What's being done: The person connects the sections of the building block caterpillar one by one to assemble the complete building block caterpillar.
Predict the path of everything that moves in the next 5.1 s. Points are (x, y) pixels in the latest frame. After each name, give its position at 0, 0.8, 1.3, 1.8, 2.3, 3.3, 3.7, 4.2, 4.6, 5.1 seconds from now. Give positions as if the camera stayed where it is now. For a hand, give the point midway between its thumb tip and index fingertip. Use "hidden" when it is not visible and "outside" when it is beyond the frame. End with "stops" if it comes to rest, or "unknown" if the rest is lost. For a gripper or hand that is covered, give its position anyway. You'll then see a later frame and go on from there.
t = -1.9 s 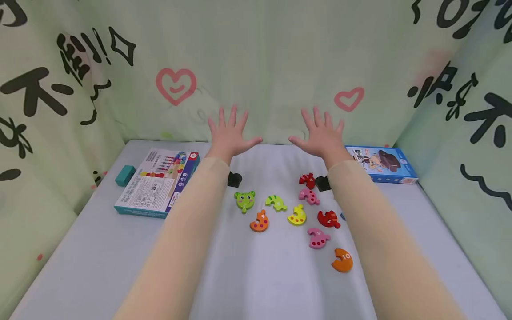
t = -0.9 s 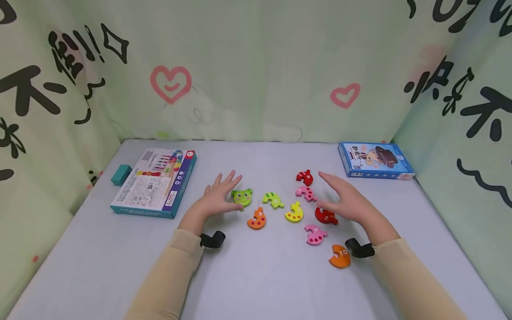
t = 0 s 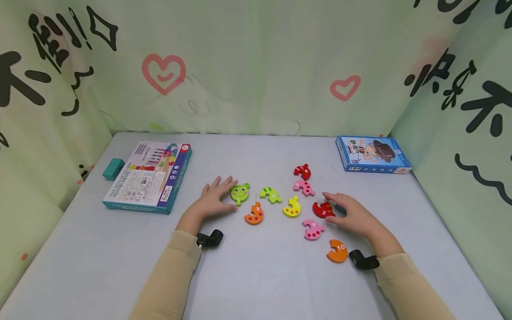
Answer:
red number 2 block: (322, 210) (323, 211) (311, 201) (283, 193) (251, 196) (241, 202) stops
right hand: (328, 205) (331, 209) (319, 200) (291, 192) (260, 195) (250, 200) (250, 203) stops

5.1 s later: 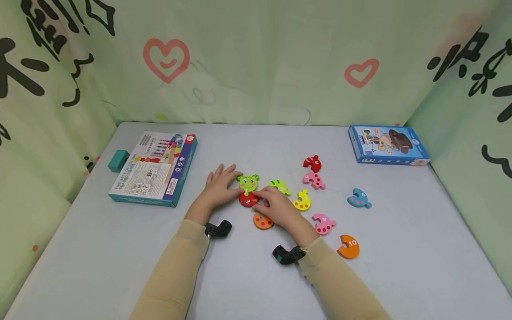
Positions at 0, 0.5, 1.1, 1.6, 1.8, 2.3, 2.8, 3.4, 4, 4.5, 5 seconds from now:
orange dotted block: (263, 220) (263, 220) (263, 219) (264, 219) (265, 219) (263, 208) (259, 206) stops
right hand: (259, 199) (259, 199) (266, 218) (268, 219) (269, 217) (267, 207) (264, 205) (262, 205) (263, 205) (288, 191) (348, 201)

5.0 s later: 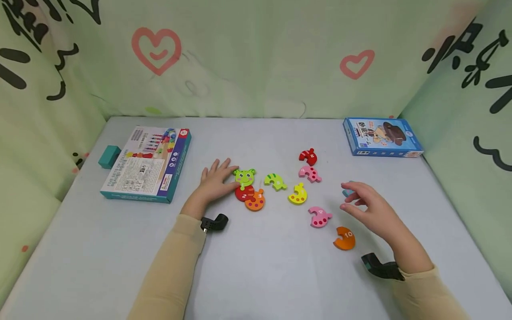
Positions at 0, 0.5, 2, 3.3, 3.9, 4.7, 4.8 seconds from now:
pink round dotted block: (320, 217) (320, 217) (304, 205) (266, 190) stops
right hand: (345, 194) (345, 207) (304, 205) (270, 189) stops

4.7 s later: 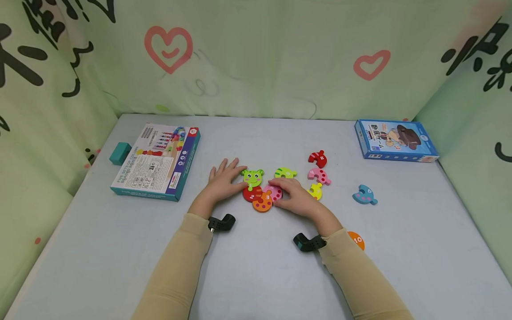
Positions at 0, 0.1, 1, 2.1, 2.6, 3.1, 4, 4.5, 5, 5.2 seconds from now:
green striped block: (286, 173) (286, 173) (284, 176) (282, 182) stops
right hand: (277, 191) (278, 191) (288, 173) (282, 184) (283, 184) (314, 172) (343, 184) (357, 188) (359, 190) (360, 191)

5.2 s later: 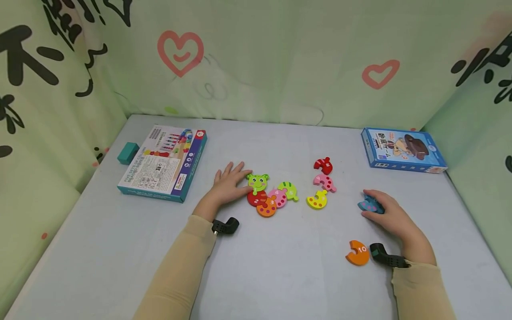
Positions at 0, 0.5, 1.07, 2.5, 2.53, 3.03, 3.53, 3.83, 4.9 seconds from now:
blue caterpillar block: (370, 205) (367, 199) (325, 195) (299, 199) stops
right hand: (366, 199) (362, 192) (323, 191) (298, 196) (298, 196) (301, 197) (303, 197) (328, 189) (328, 198)

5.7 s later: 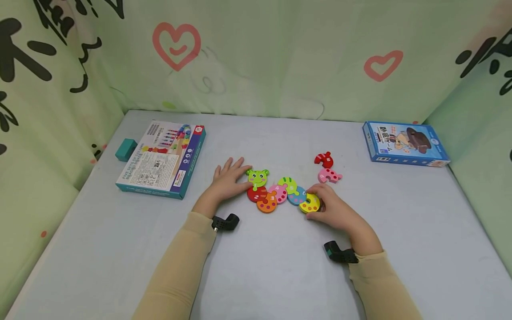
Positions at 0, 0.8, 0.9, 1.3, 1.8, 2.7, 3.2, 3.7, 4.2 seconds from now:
right hand: (312, 202) (312, 204) (312, 204) (312, 204) (312, 203) (333, 191) (346, 176) (335, 157) (331, 160)

